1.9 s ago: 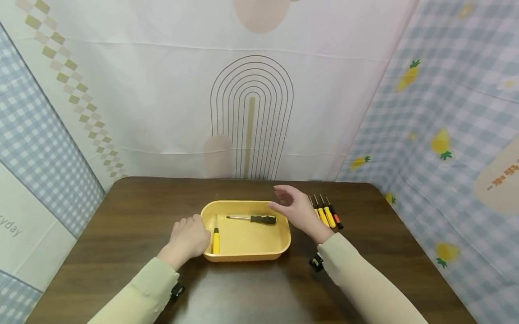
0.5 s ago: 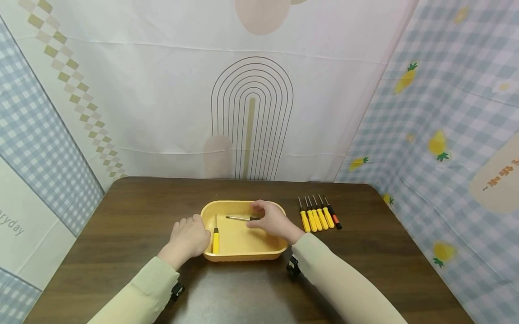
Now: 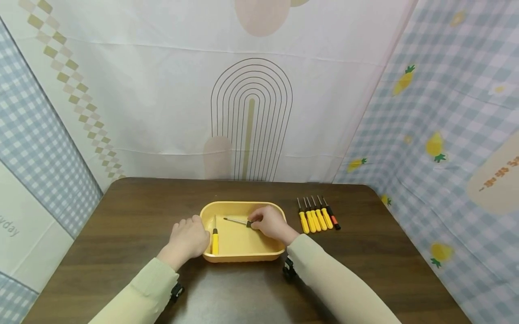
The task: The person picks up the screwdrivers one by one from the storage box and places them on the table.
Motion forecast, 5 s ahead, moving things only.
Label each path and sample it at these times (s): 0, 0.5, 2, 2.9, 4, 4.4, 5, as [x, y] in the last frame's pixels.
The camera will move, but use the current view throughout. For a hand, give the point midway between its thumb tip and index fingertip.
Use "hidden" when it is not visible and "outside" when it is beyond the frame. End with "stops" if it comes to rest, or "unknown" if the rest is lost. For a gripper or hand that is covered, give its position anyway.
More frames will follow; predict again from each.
black screwdriver with yellow-green accents: [249, 224] [248, 225] [249, 226] [255, 207] [340, 207] [343, 211] [341, 212]
right hand: [252, 222] [252, 224] [254, 228] [259, 210] [343, 208] [346, 213] [344, 215]

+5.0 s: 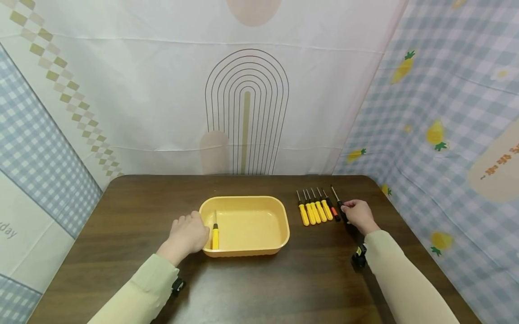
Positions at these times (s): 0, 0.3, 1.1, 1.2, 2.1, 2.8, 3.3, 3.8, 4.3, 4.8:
right hand: [344, 206] [344, 206] [345, 208] [344, 208] [345, 201] [317, 184] [290, 188] [262, 199] [241, 214] [225, 225]

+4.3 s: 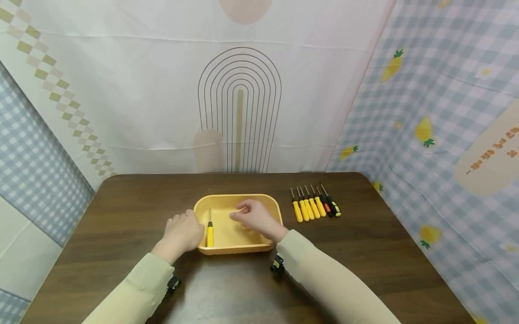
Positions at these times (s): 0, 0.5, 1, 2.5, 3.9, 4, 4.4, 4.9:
yellow-handled screwdriver: [210, 228] [210, 228] [210, 227] [222, 219] [292, 188] [296, 189] [317, 190] [343, 200]
right hand: [235, 212] [219, 222] [218, 230] [227, 224] [293, 190] [297, 190] [319, 189] [343, 196]

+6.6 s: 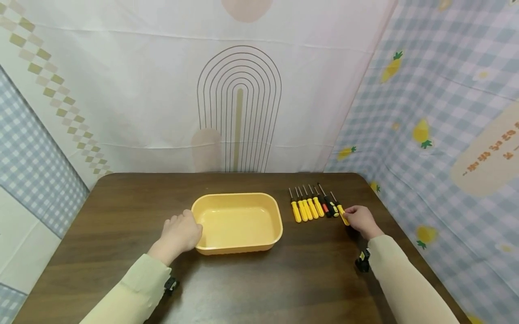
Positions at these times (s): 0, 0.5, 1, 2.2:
yellow-handled screwdriver: [341, 209] [333, 198] stops
right hand: [346, 215] [339, 205] stops

